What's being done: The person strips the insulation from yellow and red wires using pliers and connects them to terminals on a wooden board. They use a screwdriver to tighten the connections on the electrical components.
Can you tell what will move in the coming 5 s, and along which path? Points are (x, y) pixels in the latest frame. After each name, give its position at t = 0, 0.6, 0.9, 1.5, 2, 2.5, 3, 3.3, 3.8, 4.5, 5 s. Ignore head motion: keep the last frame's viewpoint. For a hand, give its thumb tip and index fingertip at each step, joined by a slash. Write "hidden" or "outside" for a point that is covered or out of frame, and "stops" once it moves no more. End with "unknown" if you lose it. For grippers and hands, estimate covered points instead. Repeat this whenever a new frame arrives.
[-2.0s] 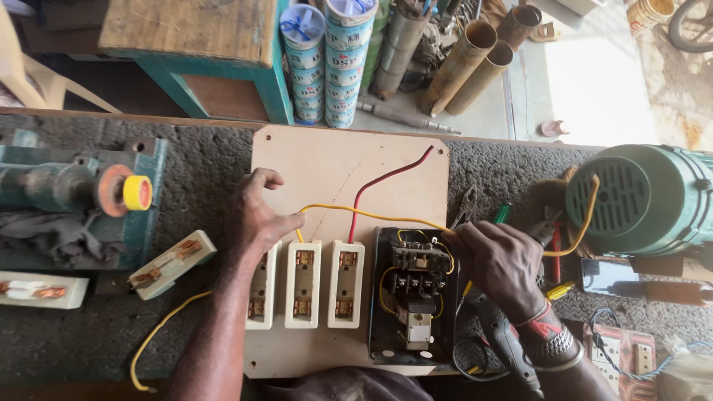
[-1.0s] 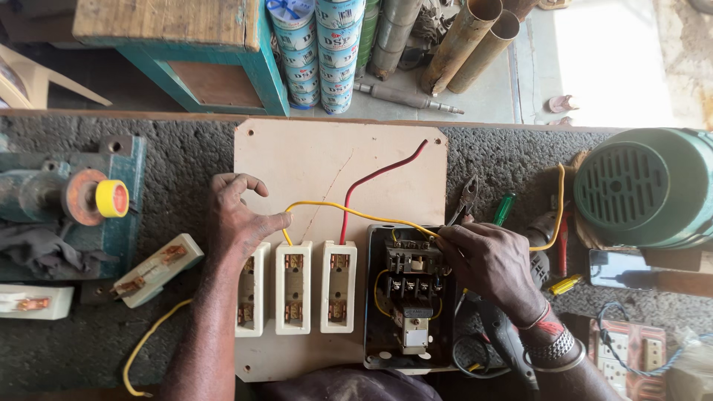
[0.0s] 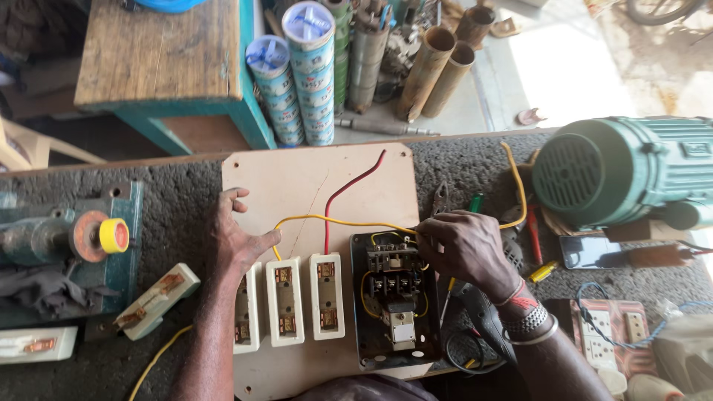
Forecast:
long yellow wire: (359, 224) (318, 209) (334, 217) (382, 205) (387, 210) (394, 238) (407, 249) (412, 255) (413, 261) (346, 236) (349, 226)
yellow wire offcut: hidden hidden hidden hidden hidden hidden hidden hidden hidden (598, 287) (487, 353)
teal-handled wire cutters: hidden hidden hidden hidden hidden outside outside (453, 380) (422, 332) (439, 337) (502, 372)
left hand: (277, 238)/(245, 194) (401, 261)/(404, 247) (424, 276)/(425, 261) (372, 262)/(366, 257) (382, 265)/(387, 254) (384, 279)/(388, 266) (391, 283)/(397, 273) (395, 287)/(400, 277) (384, 300)/(389, 289) (506, 310)/(505, 300) (387, 348)/(390, 353)
right hand: (420, 237)/(423, 236) (415, 274)/(426, 268) (428, 289)/(438, 275) outside outside/(635, 400) outside outside outside/(412, 368) (423, 372)/(411, 317) (418, 343)/(439, 317) (476, 385)/(475, 350)

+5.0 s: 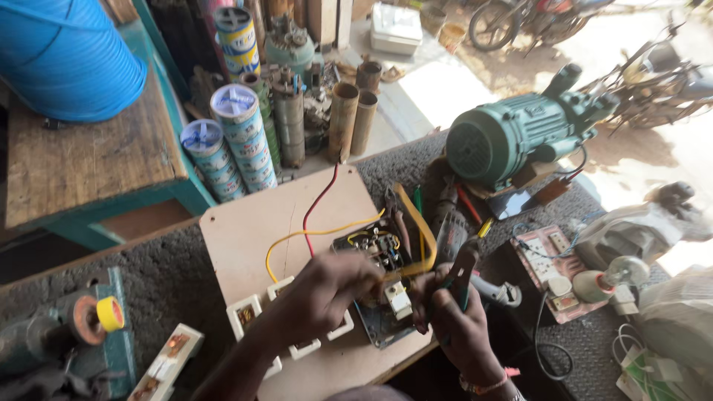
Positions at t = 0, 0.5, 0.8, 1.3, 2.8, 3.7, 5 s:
yellow wire offcut: (430, 243) (370, 327) (345, 329) (342, 338) (443, 226) (409, 213) (409, 213)
short yellow wire: outside outside outside outside (190, 367) (248, 365) (292, 260)
teal-handled wire cutters: (457, 278) (456, 309) (438, 289) (426, 289) (493, 191) (341, 256) (397, 214)
left hand: (370, 282)/(374, 287) (321, 383)/outside (311, 378)/(315, 383) outside/(325, 400) (211, 396)/(213, 392) (282, 359)/(280, 357) (248, 295)/(247, 284)
right hand: (443, 293)/(436, 275) (401, 303)/(428, 287) (393, 291)/(412, 273) (384, 297)/(397, 269) (470, 193)/(479, 185) (314, 295)/(320, 256) (374, 232)/(377, 228)

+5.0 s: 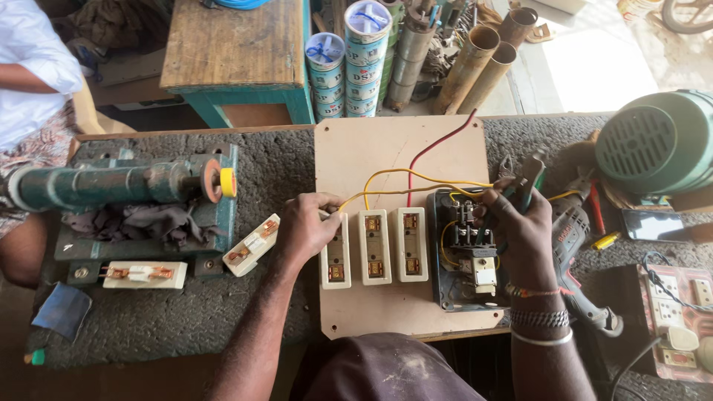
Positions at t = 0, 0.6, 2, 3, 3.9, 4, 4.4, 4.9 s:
short yellow wire: (414, 190) (407, 185) (430, 214) (381, 221) (298, 268) (297, 262) (330, 291) (312, 295)
teal-handled wire cutters: (525, 182) (479, 173) (485, 195) (378, 215) (390, 231) stops
left hand: (340, 214)/(340, 203) (340, 223)/(336, 213) (388, 237)/(384, 209) (372, 230)/(389, 226) (376, 257)/(392, 246) (378, 261)/(395, 255) (405, 276)/(417, 265) (399, 266)/(403, 260)
right hand: (490, 193)/(493, 190) (478, 191)/(477, 184) (461, 223)/(460, 213) (383, 244)/(390, 209) (416, 271)/(428, 270) (423, 287)/(444, 289) (464, 266)/(446, 274) (451, 278)/(432, 272)

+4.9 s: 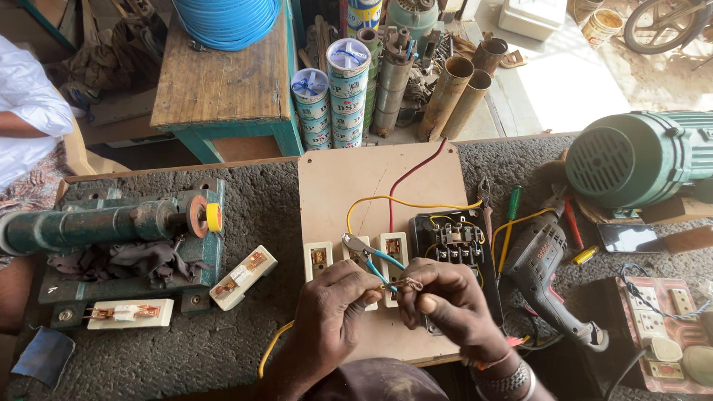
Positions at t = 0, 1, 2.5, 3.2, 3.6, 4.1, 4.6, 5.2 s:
short yellow wire: (290, 324) (300, 336) (254, 298) (318, 259) (326, 299) (331, 315) (319, 262) (309, 281)
left hand: (377, 292)/(381, 286) (377, 305)/(383, 299) (342, 300)/(352, 309) (268, 228)/(282, 202) (315, 218)/(324, 214) (323, 233)/(334, 227) (313, 258)/(311, 268) (305, 275)/(301, 274)
right hand: (426, 301)/(409, 296) (434, 267)/(420, 272) (409, 320)/(388, 304) (403, 319)/(397, 324) (369, 332)/(366, 337) (356, 339)/(352, 340) (383, 275)/(391, 254) (440, 254)/(448, 231)

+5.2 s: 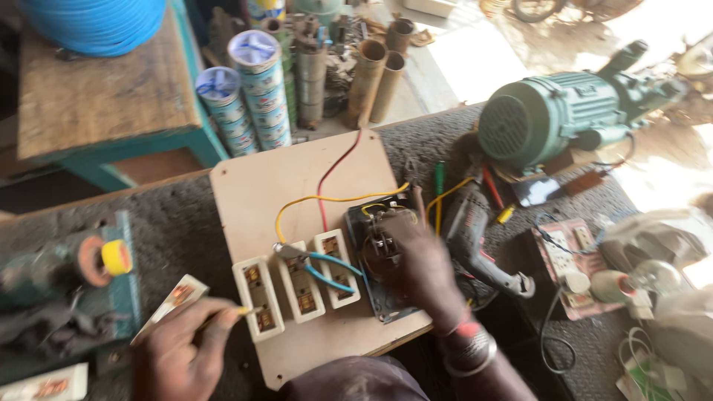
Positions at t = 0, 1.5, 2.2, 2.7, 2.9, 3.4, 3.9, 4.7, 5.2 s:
short yellow wire: (239, 311) hidden (196, 344) (281, 266) (260, 247) (285, 253) (268, 254) (271, 264) (277, 261)
pink-handled combination pliers: (416, 196) (414, 195) (350, 237) (351, 290) (359, 261) (361, 259) (359, 274) (352, 300) (351, 271)
right hand: (378, 249)/(382, 226) (421, 243)/(413, 230) (380, 265)/(365, 232) (391, 329)/(367, 312) (382, 300)/(368, 272) (378, 285)/(372, 256) (374, 311)/(365, 282) (388, 336)/(369, 306) (363, 290)/(358, 255)

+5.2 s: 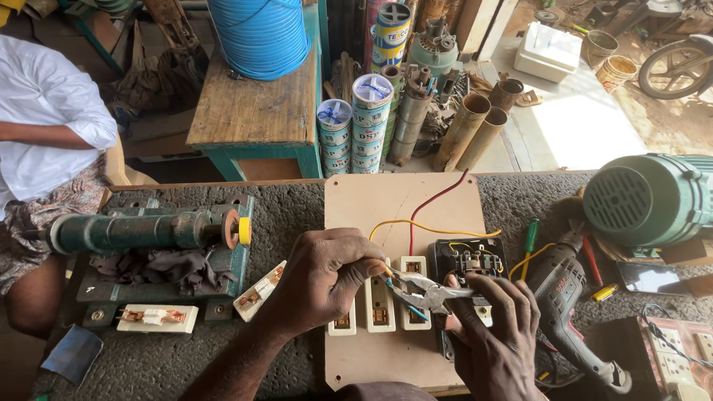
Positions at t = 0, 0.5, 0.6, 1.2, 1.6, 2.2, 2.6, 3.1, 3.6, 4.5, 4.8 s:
short yellow wire: (385, 270) (342, 244) (361, 258) (382, 272) (391, 272) (389, 277) (280, 282) (339, 269) (384, 286) (387, 201) (385, 202)
pink-handled combination pliers: (443, 297) (428, 354) (423, 309) (426, 318) (443, 307) (435, 334) (524, 250) (516, 250) (506, 251) hidden hidden
left hand: (383, 266)/(380, 263) (347, 236)/(345, 240) (360, 247)/(357, 253) (383, 265)/(378, 264) (387, 262)/(381, 266) (388, 274)/(386, 276) (285, 220)/(299, 228) (315, 236)/(323, 233) (332, 265)/(327, 249) (351, 234)/(348, 233) (349, 244)/(346, 239)
right hand: (446, 322)/(450, 285) (453, 391)/(433, 357) (436, 356)/(438, 317) (447, 351)/(442, 328) (442, 348)/(443, 316) (449, 362)/(443, 334) (519, 283)/(525, 278) (462, 293)/(461, 257) (443, 304)/(443, 307) (416, 207)/(404, 196) (411, 196)/(403, 194)

